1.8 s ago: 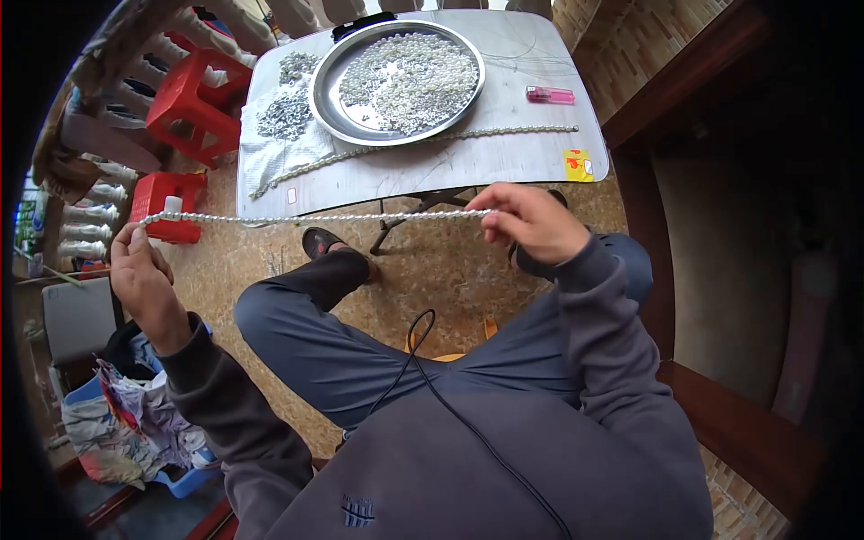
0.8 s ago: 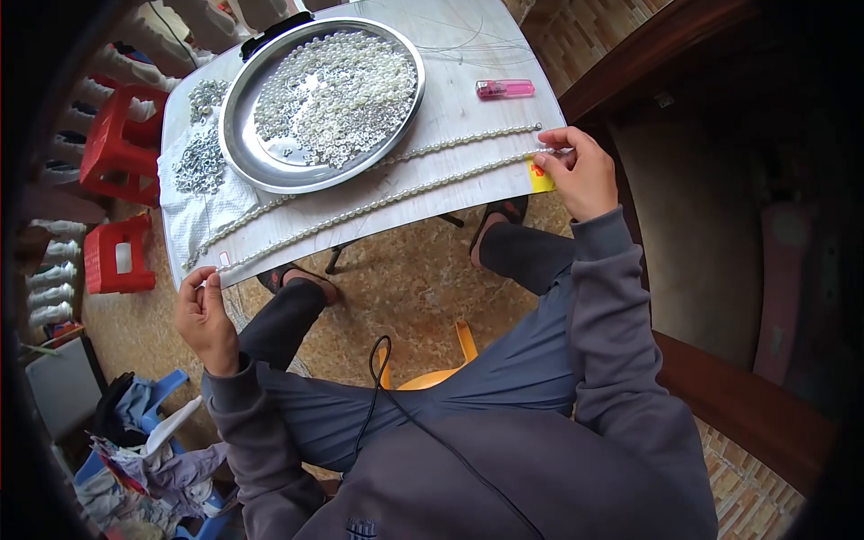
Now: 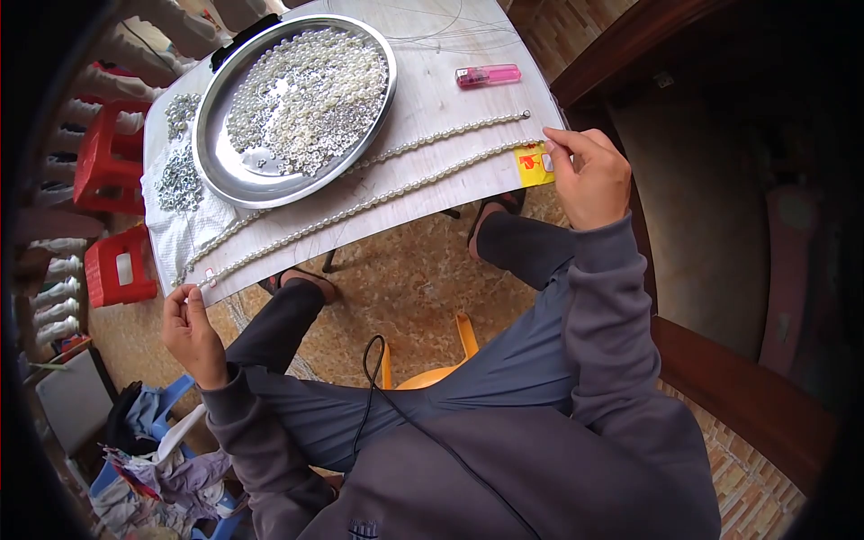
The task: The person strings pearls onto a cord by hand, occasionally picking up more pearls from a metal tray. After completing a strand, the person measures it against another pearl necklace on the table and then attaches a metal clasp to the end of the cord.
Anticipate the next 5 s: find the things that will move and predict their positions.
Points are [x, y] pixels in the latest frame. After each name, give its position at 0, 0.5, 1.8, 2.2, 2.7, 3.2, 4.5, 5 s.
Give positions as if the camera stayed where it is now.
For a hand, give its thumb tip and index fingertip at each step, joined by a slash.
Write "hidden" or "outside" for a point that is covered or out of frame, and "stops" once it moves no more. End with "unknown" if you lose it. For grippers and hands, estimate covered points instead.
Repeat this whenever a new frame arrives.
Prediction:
pearl strand on cord: [375, 202] [362, 196] [366, 181] [361, 182] [354, 185] [316, 204] [260, 234] [247, 266]
left hand: [193, 290]/[194, 285] [194, 293]/[196, 290] [194, 283]/[194, 280] [195, 282]/[194, 280] [197, 282]/[197, 280] [196, 283]/[194, 286] [190, 281]/[192, 298] [210, 330]/[211, 333]
right hand: [558, 153]/[553, 132] [555, 172]/[540, 142] [549, 158]/[537, 123] [528, 151]/[540, 105] [513, 160]/[531, 110] [525, 163]/[536, 114] [520, 157]/[533, 110] [548, 155]/[584, 109]

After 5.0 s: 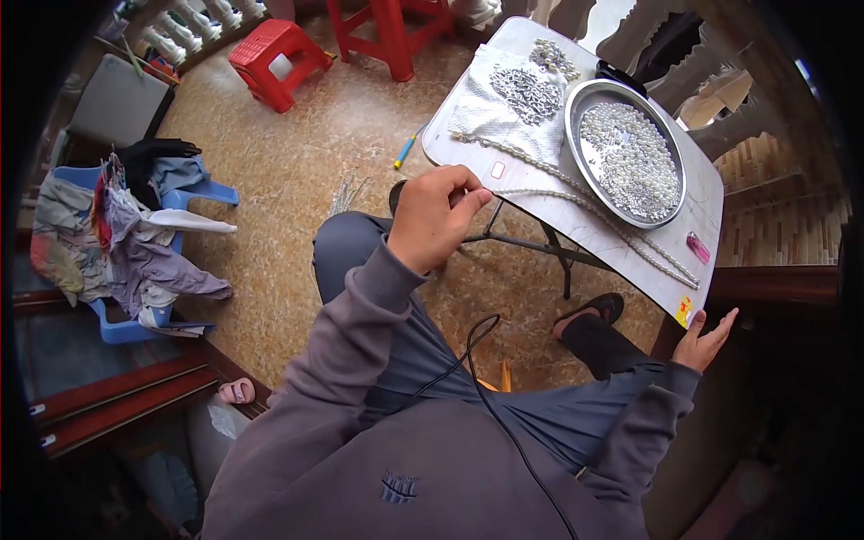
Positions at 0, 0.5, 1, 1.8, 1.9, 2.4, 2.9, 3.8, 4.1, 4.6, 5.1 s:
pearl strand on cord: [601, 216] [643, 379] [575, 392] hidden hidden hidden hidden hidden [588, 328] [596, 349] [571, 375]
left hand: [483, 198]/[477, 201] [573, 414]/[574, 420] [574, 357]/[578, 360] [611, 158]/[619, 164] [609, 163]/[614, 169] [600, 148]/[606, 157] [602, 175]/[601, 179] [627, 169]/[622, 170] [567, 263]/[563, 264] [592, 349]/[590, 347] [576, 353]/[571, 350]
right hand: [705, 313]/[729, 306] [611, 456]/[611, 397] [589, 362]/[585, 358] [577, 278]/[576, 279] [572, 278]/[571, 279] [566, 285]/[565, 285] [562, 286]/[561, 287] [591, 277]/[588, 276] [592, 304]/[590, 300] [622, 319]/[620, 308] [630, 333]/[629, 321]

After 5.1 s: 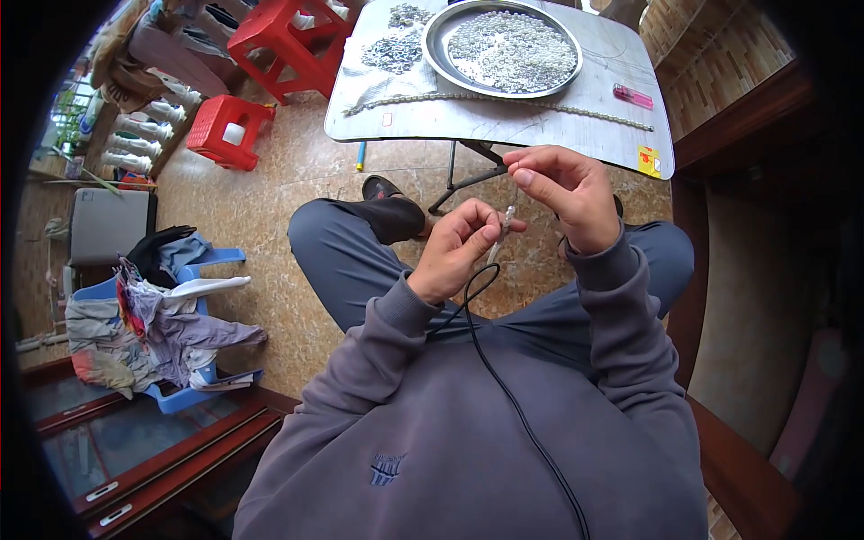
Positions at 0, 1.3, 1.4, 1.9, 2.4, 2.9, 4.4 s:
left hand: [502, 226]/[497, 227] [475, 198]/[483, 203] [475, 201]/[483, 205] [485, 210]/[488, 209] [477, 216]/[487, 206] [468, 211]/[474, 207] [382, 22]/[381, 23]
right hand: [522, 172]/[517, 164] [499, 217]/[496, 219] [498, 219]/[495, 221] [500, 221]/[499, 223] [491, 216]/[485, 215] [487, 215]/[482, 213] [503, 186]/[503, 184]

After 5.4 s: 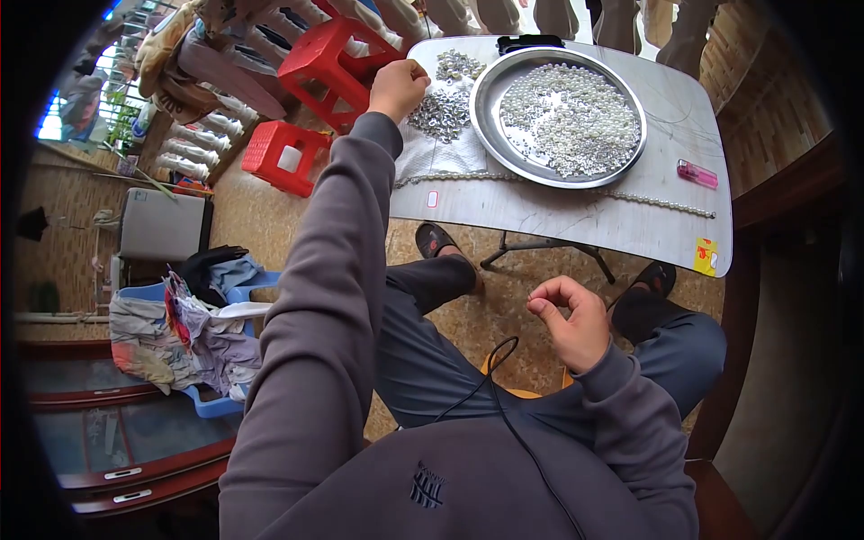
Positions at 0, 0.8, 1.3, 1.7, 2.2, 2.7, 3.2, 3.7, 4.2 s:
pearl strand on cord: hidden hidden [548, 303] [541, 318] [508, 409] [484, 437] [484, 442] [475, 455] [472, 465]
metal clasp with short chain: hidden hidden [379, 83] [451, 344] hidden hidden hidden hidden hidden
left hand: [424, 81]/[422, 82] [412, 55]/[412, 58] [357, 81]/[363, 68] [429, 323]/[437, 315] [453, 422]/[470, 419] [445, 445]/[451, 435] [457, 446]/[459, 441] [463, 450]/[463, 444] [449, 458]/[445, 443]

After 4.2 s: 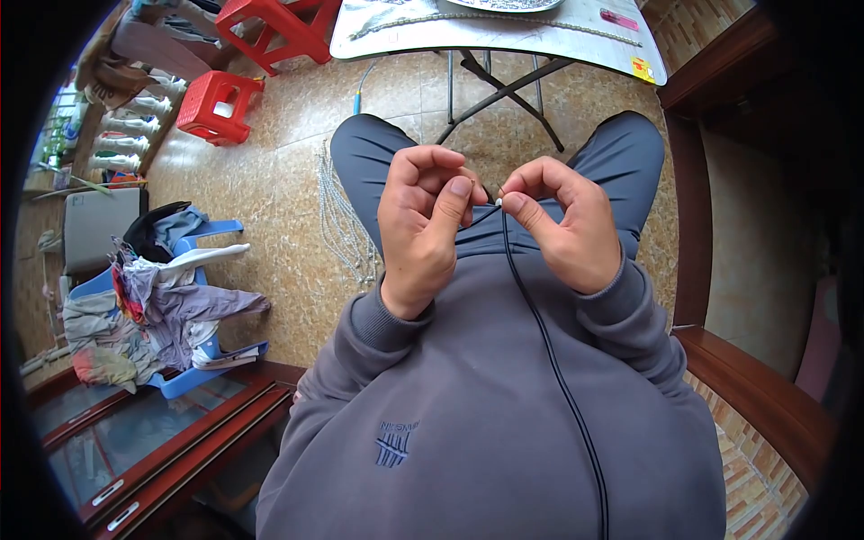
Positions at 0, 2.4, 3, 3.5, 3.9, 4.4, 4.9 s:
pearl strand on cord: [498, 202] hidden hidden hidden [496, 180] [506, 173] [517, 144]

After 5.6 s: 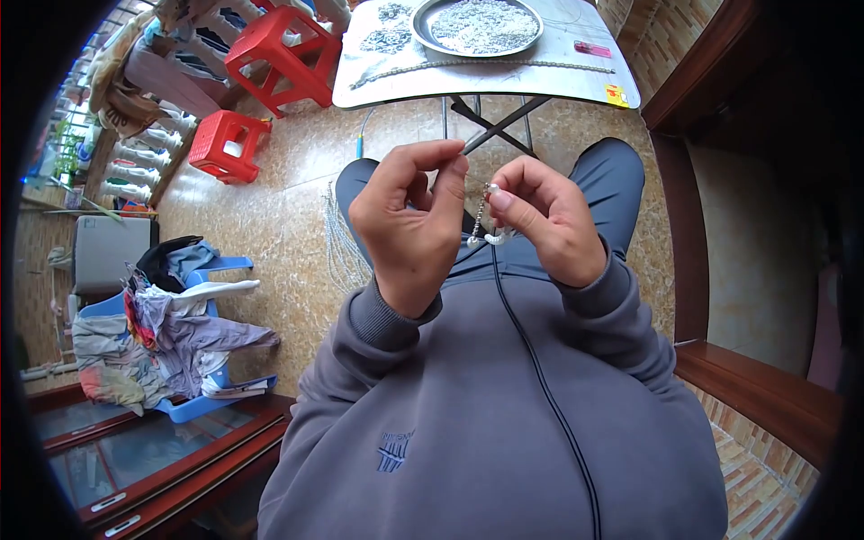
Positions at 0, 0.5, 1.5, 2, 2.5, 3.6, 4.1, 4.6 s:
left hand: [463, 169]/[459, 151] [455, 209]/[464, 198] [469, 199]/[469, 181] [486, 230]/[497, 206] [481, 227]/[497, 204] [483, 231]/[497, 207] [486, 232]/[500, 209] [487, 236]/[503, 215]
right hand: [500, 200]/[497, 197] [510, 215]/[505, 209] [502, 219]/[503, 205] [517, 219]/[522, 195] [515, 227]/[531, 197] stops

